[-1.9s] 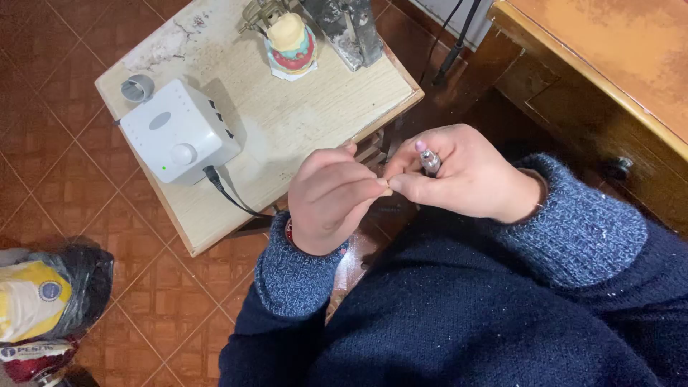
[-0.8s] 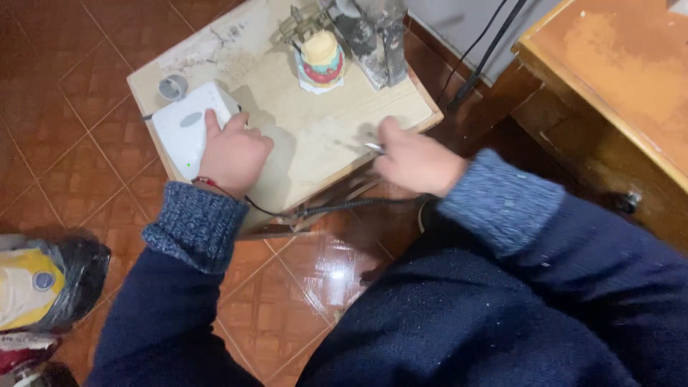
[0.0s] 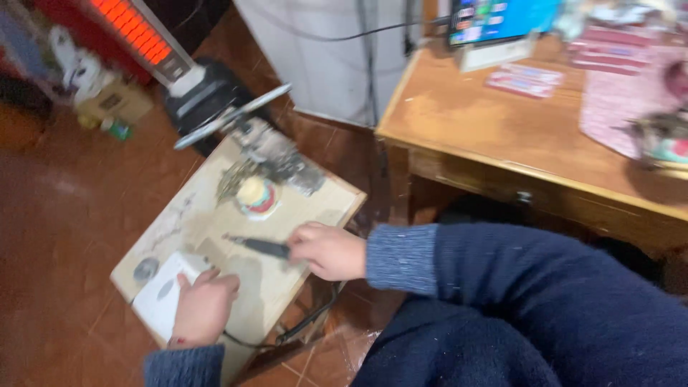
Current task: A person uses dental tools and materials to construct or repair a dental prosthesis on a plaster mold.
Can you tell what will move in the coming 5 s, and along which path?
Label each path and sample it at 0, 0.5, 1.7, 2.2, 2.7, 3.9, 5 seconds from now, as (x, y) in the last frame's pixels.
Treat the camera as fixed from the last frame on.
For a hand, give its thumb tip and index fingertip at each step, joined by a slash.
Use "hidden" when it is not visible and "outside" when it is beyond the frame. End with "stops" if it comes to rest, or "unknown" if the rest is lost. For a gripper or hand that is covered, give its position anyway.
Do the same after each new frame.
dental plaster model on brass articulator: (661, 142) (661, 142) (656, 187) (653, 192) (654, 193) (657, 197) (649, 198)
dark rotary dental handpiece: (269, 248) (251, 268) stops
left hand: (231, 294)/(231, 296) (335, 233)/(330, 225) outside outside (683, 171)/outside outside (686, 179)/outside
right hand: (307, 262)/(296, 263) (575, 290)/(566, 254) outside outside outside outside outside

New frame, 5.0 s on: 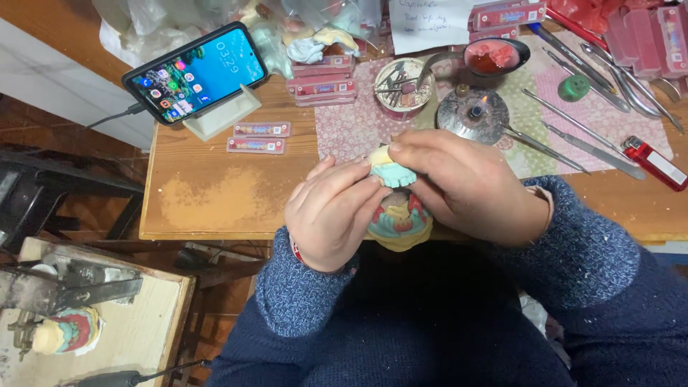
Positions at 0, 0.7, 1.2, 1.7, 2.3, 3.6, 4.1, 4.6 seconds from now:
left hand: (386, 192)/(376, 180) (385, 187)/(383, 176) (383, 183)/(381, 175) (381, 189)/(378, 180) (382, 187)/(379, 183) (391, 247)/(362, 138) (391, 227)/(374, 152) (391, 223)/(377, 159)
right hand: (408, 179)/(396, 150) (407, 177)/(398, 146) (407, 178)/(399, 146) (409, 180)/(397, 147) (407, 180)/(397, 149) (433, 252)/(396, 124) (424, 227)/(397, 151) (421, 226)/(395, 161)

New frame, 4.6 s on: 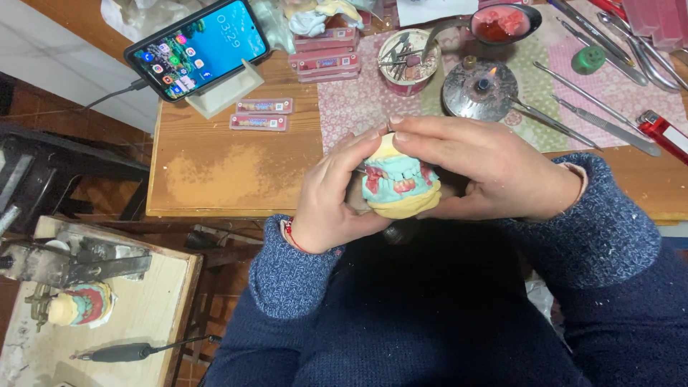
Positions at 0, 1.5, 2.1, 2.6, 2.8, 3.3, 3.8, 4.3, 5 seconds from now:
dental plaster model on brass articulator: (398, 178) (431, 161) (365, 145) (391, 135) (394, 135) (391, 134) (385, 130) stops
metal wax spatula: (557, 125) (557, 125) (557, 125) (557, 120) (560, 122) (586, 85) (586, 84) (586, 84) (583, 88)
left hand: (395, 205)/(378, 138) (415, 199)/(438, 119) (398, 176)/(312, 116) (410, 167)/(354, 85) (412, 168)/(357, 88) (408, 168)/(355, 100) (404, 167)/(345, 95) stops
right hand: (425, 207)/(397, 139) (427, 205)/(436, 104) (391, 230)/(417, 128) (573, 135)/(577, 138) (581, 144)/(556, 133) (584, 77)/(560, 65) (608, 71)/(569, 68) (607, 72)/(568, 69) (599, 81)/(565, 77)

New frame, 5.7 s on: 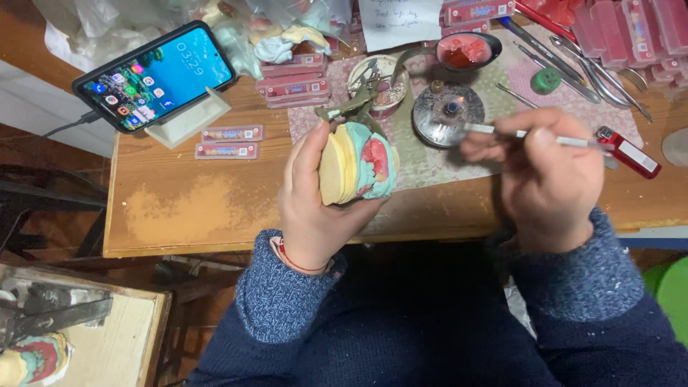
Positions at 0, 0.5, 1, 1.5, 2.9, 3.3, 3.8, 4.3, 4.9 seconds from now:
metal wax spatula: (527, 134) (470, 186) (472, 188) (474, 185) (568, 91) (546, 101) (478, 182) (469, 186) (467, 203)
right hand: (539, 132)/(505, 134) (486, 189)/(460, 188) (488, 188)/(462, 189) (492, 187)/(464, 187) (573, 73)/(537, 82) (558, 82)/(527, 92) (490, 182)/(464, 184) (479, 187)/(457, 185) (471, 203)/(450, 195)

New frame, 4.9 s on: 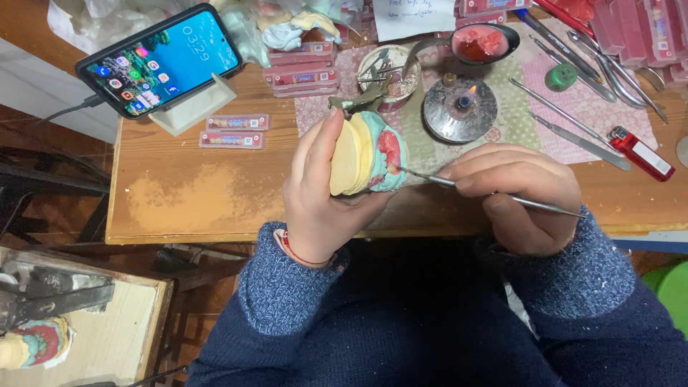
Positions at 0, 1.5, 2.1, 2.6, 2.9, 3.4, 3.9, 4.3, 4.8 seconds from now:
dental plaster model on brass articulator: (367, 147) (368, 146) (367, 146) (366, 146) (366, 147) (366, 148) (355, 148) (306, 134) (146, 199)
metal wax spatula: (491, 192) (495, 228) (497, 219) (495, 213) (490, 213) (605, 70) (614, 80) (525, 119) (543, 133)
left hand: (389, 180)/(333, 111) (392, 183)/(332, 110) (392, 183)/(331, 110) (390, 182)/(332, 110) (391, 183)/(332, 111) (391, 191)/(330, 113) (388, 186)/(316, 112) (356, 175)/(262, 110) (203, 215)/(106, 189)
right hand: (489, 194)/(467, 185) (466, 225)/(458, 199) (469, 215)/(462, 192) (474, 206)/(462, 187) (471, 210)/(459, 188) (615, 52)/(590, 57) (629, 69)/(605, 58) (541, 134)/(538, 125) (392, 207)/(392, 159)

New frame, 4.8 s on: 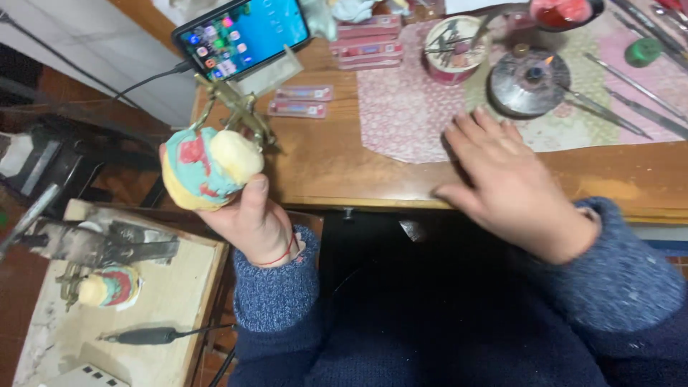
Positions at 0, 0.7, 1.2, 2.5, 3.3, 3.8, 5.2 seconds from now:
dental plaster model on brass articulator: (215, 159) (151, 218) (277, 157) (480, 164) (461, 162) (460, 164) (471, 155)
small artificial tooth: hidden hidden hidden (466, 155) hidden hidden (475, 142)
left hand: (265, 176)/(181, 149) (196, 234)/(153, 217) (337, 185)/(274, 129) (440, 195)/(422, 104) (461, 181)/(445, 109) (458, 177)/(449, 110) (423, 169)/(453, 84)
right hand: (443, 181)/(445, 133) (365, 224)/(358, 165) outside (462, 212)/(500, 105) (448, 198)/(480, 112) (447, 199)/(477, 115) (470, 199)/(477, 95)

